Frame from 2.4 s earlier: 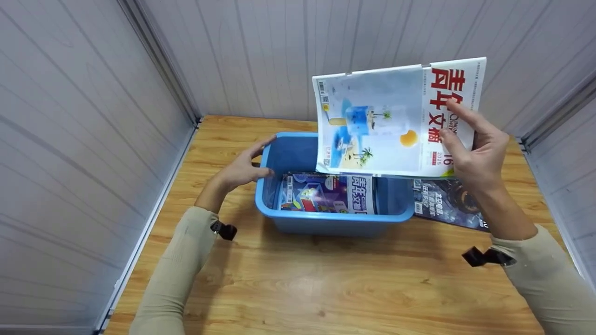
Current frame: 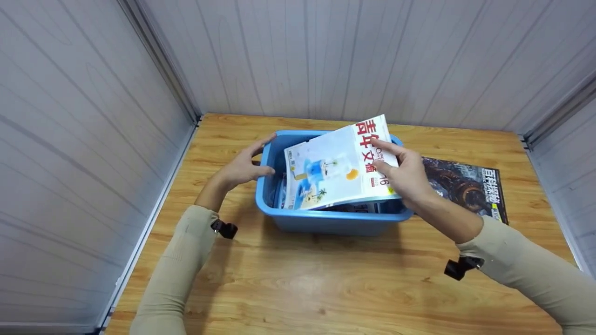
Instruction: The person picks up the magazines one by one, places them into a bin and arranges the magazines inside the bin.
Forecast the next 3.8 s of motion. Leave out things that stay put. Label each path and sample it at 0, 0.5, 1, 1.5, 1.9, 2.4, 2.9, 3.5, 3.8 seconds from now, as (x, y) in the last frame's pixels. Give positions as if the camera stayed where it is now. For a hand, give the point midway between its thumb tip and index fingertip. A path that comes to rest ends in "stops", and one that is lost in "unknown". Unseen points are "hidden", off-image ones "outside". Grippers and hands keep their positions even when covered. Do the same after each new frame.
white magazine with red title: hidden (330, 171) (327, 178) (327, 181) (327, 184) (329, 186) (330, 193) stops

